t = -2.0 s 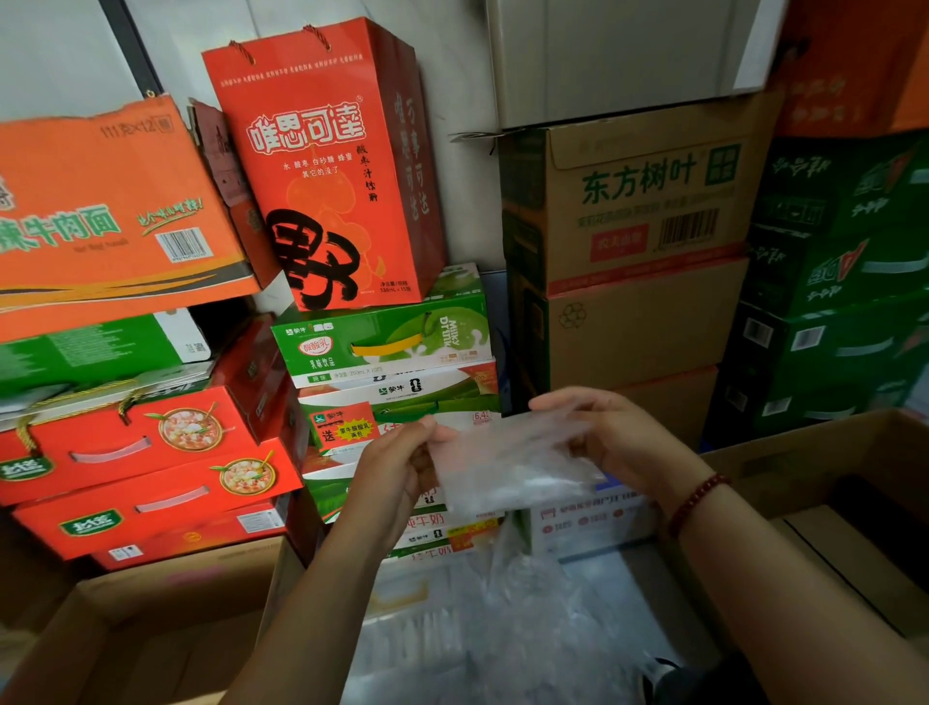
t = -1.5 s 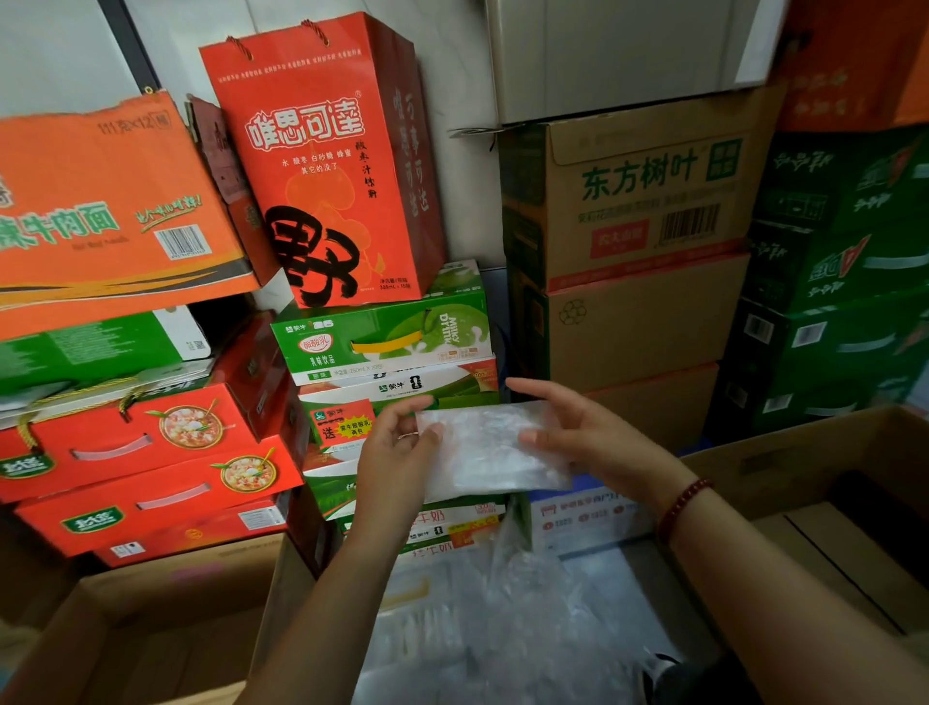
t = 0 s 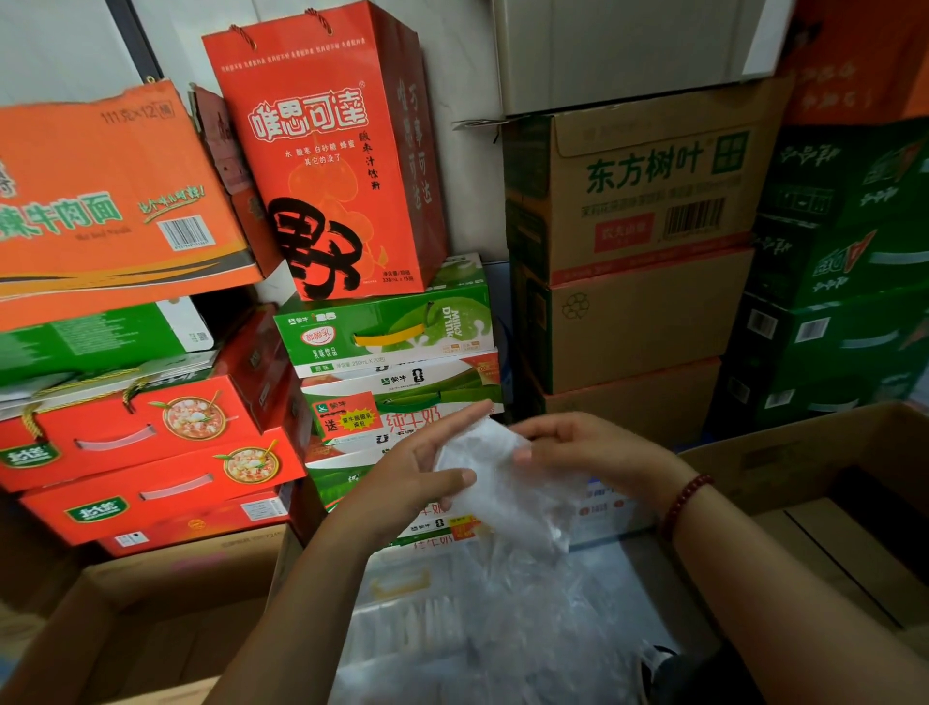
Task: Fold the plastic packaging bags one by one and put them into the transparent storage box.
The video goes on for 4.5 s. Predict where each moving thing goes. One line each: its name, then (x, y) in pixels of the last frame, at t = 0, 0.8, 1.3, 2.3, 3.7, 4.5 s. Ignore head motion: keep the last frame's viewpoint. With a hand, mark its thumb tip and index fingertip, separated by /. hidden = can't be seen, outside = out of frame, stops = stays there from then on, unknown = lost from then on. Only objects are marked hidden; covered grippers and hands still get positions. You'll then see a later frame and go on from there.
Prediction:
small folded translucent plastic bag: (502, 484) (492, 447) (490, 406) (493, 453) (482, 425) (485, 421)
left hand: (480, 476)/(490, 401) (466, 434)/(475, 449) (470, 417)/(482, 438) (474, 425)/(479, 414) (471, 428)/(477, 441) (467, 413)/(482, 432)
right hand: (510, 459)/(496, 445) (514, 421)/(513, 439) (516, 407)/(523, 429) (508, 417)/(501, 413) (502, 423)/(500, 437) (503, 405)/(512, 440)

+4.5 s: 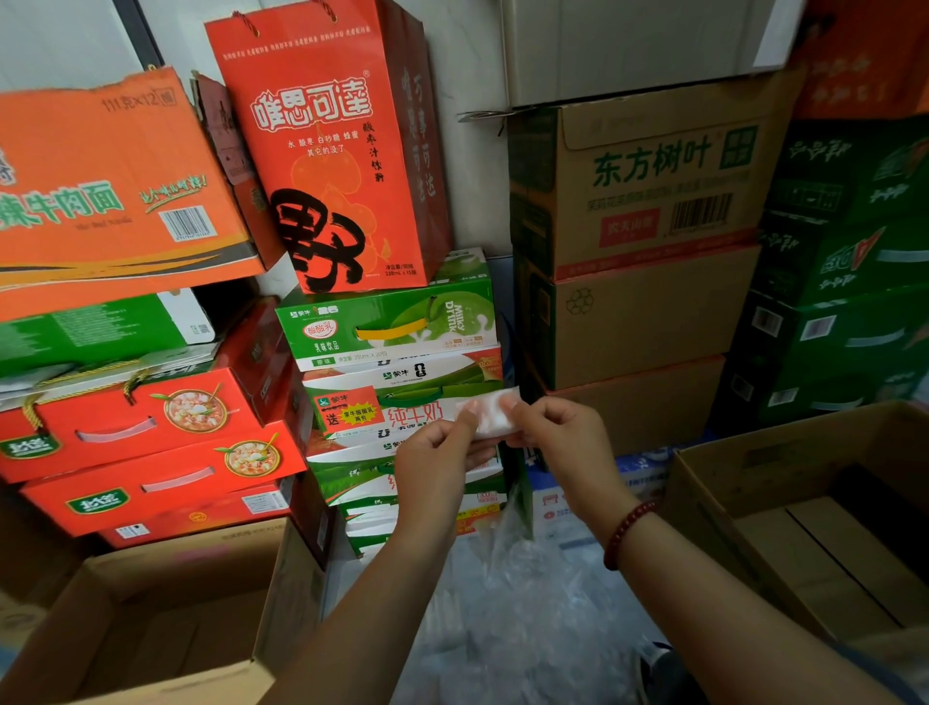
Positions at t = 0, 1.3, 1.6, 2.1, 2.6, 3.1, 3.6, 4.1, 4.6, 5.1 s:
small folded translucent plastic bag: (489, 416) (392, 469) (392, 510) (388, 561) (396, 604) (400, 618) (398, 613) (395, 611) (409, 609) (409, 609)
left hand: (471, 407)/(486, 427) (394, 451)/(402, 446) (391, 502)/(397, 501) (382, 566)/(384, 554) (387, 621)/(392, 614) (411, 621)/(405, 613) (406, 616)/(404, 621) (402, 612)/(388, 613) (415, 601)/(404, 597) (512, 633)/(504, 603)
right hand: (507, 400)/(517, 435) (409, 453)/(406, 454) (408, 496)/(411, 497) (404, 553)/(405, 553) (411, 578)/(402, 586) (410, 593)/(403, 601) (407, 600)/(410, 590) (406, 595)/(411, 597) (437, 593)/(437, 589) (523, 610)/(535, 593)

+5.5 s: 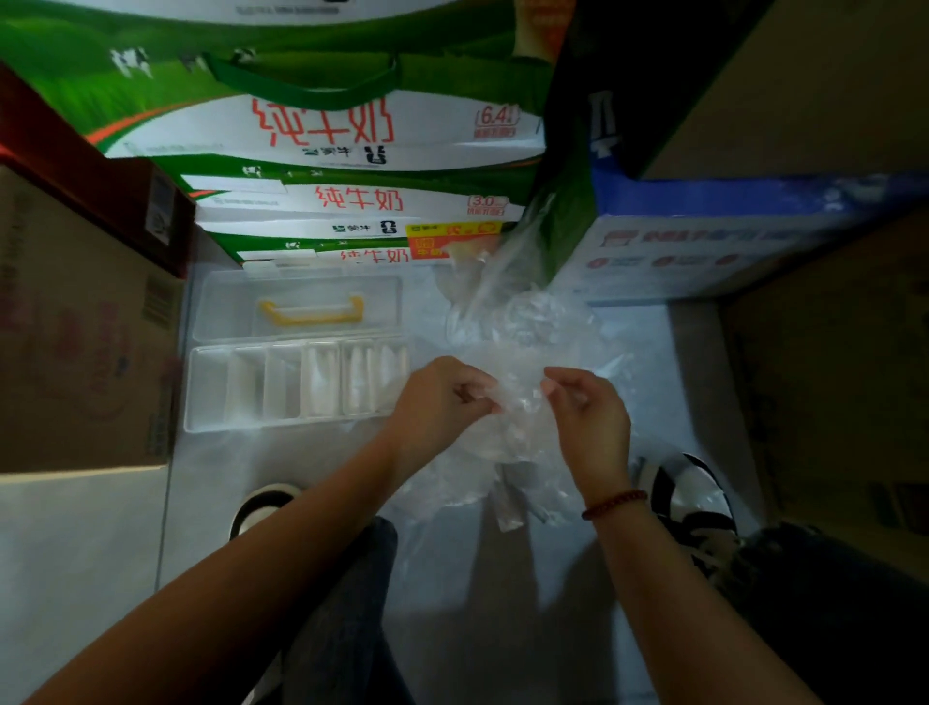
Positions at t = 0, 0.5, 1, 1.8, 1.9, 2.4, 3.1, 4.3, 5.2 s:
clear plastic bag with handles: (515, 410) (569, 342) hidden hidden hidden hidden hidden hidden hidden
left hand: (496, 399)/(493, 385) (492, 204)/(495, 214) unknown
right hand: (552, 377)/(548, 370) (676, 226)/(664, 233) unknown

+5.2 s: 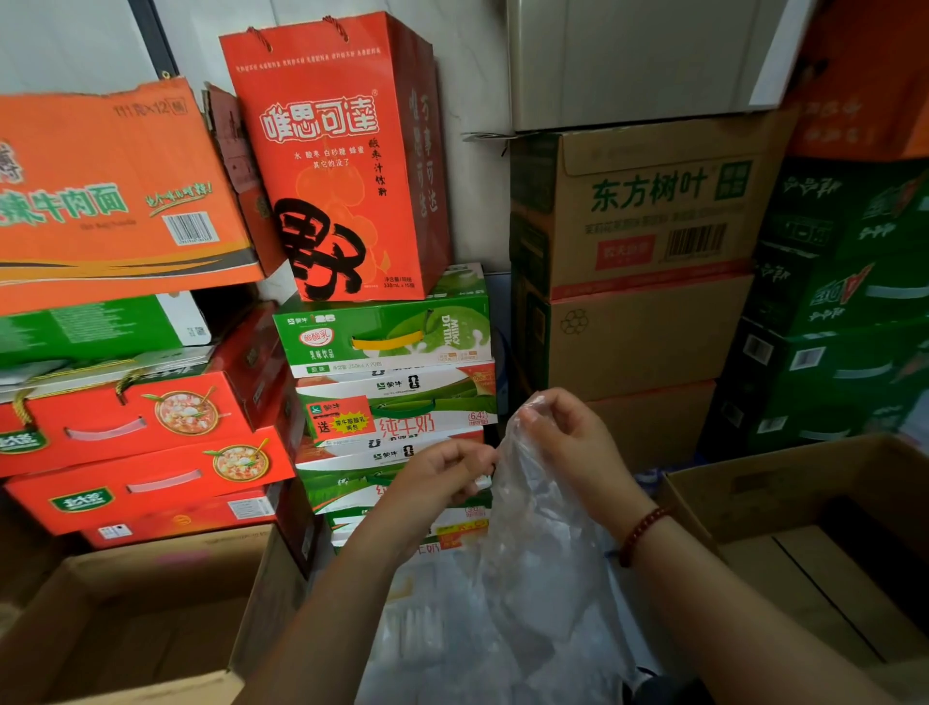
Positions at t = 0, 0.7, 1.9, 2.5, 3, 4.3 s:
clear plastic bag with handles: (540, 538) (538, 519) (509, 493) (470, 487) (466, 512) (523, 481)
left hand: (491, 451)/(502, 462) (493, 439)/(506, 447) (445, 431)/(462, 433) (398, 417)/(409, 430) (449, 429)/(457, 434) (405, 444)/(420, 429)
right hand: (521, 410)/(519, 419) (522, 408)/(513, 411) (570, 388)/(561, 390) (529, 413)/(527, 430) (482, 450)/(479, 419) (567, 396)/(553, 415)

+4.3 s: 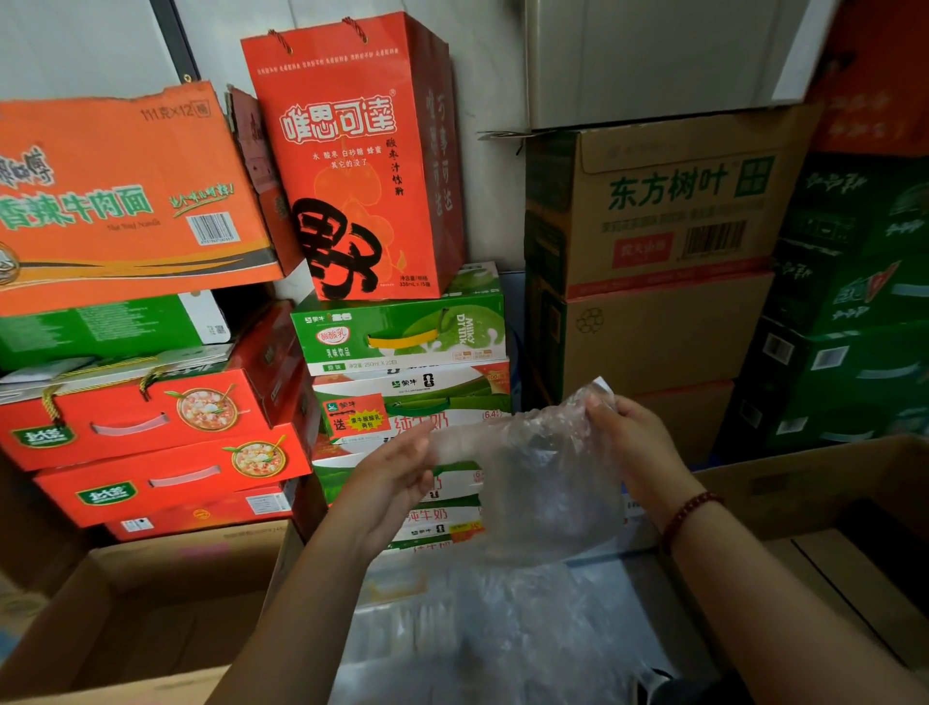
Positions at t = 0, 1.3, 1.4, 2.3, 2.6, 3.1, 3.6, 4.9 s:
clear plastic bag with handles: (540, 480) (515, 472) (523, 483) (480, 501) (485, 496) (495, 469) (487, 479) (507, 466)
left hand: (423, 442)/(437, 427) (376, 457)/(383, 453) (390, 456)/(392, 452) (437, 435)/(452, 448) (421, 416)/(441, 435) (404, 413)/(429, 424) (422, 412)/(405, 403) (412, 410)/(424, 429)
right hand: (584, 395)/(571, 414) (583, 388)/(569, 404) (569, 390)/(556, 399) (549, 445)/(546, 446) (540, 404)/(520, 430) (556, 405)/(556, 445) (533, 445)/(548, 385) (570, 390)/(565, 418)

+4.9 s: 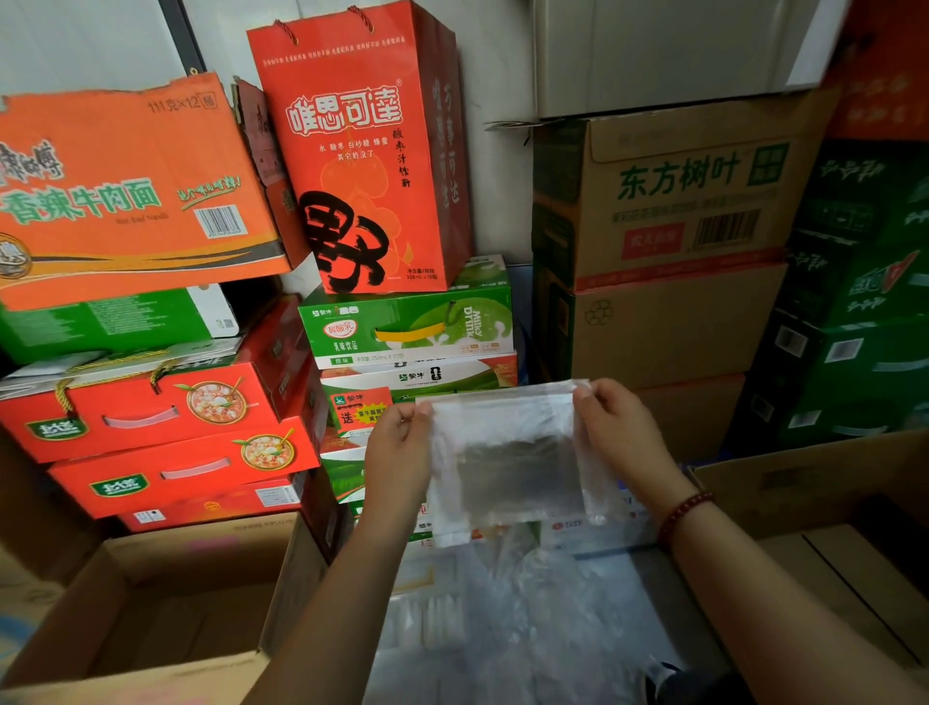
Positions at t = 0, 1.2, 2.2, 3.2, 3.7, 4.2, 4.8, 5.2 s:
clear plastic bag with handles: (515, 458) (481, 407) (498, 468) (518, 460) (525, 447) (514, 427) (512, 455) (502, 442)
left hand: (420, 402)/(432, 421) (426, 401)/(438, 415) (418, 411)/(466, 436) (487, 431)/(488, 456) (476, 444)/(494, 432) (437, 417)/(463, 417) (457, 434)/(460, 416) (450, 426)/(436, 395)
right hand: (579, 382)/(574, 410) (564, 383)/(549, 411) (565, 400)/(560, 423) (497, 459)/(504, 463) (510, 445)/(531, 457) (535, 428)/(524, 418) (564, 382)/(534, 385) (537, 433)/(528, 369)

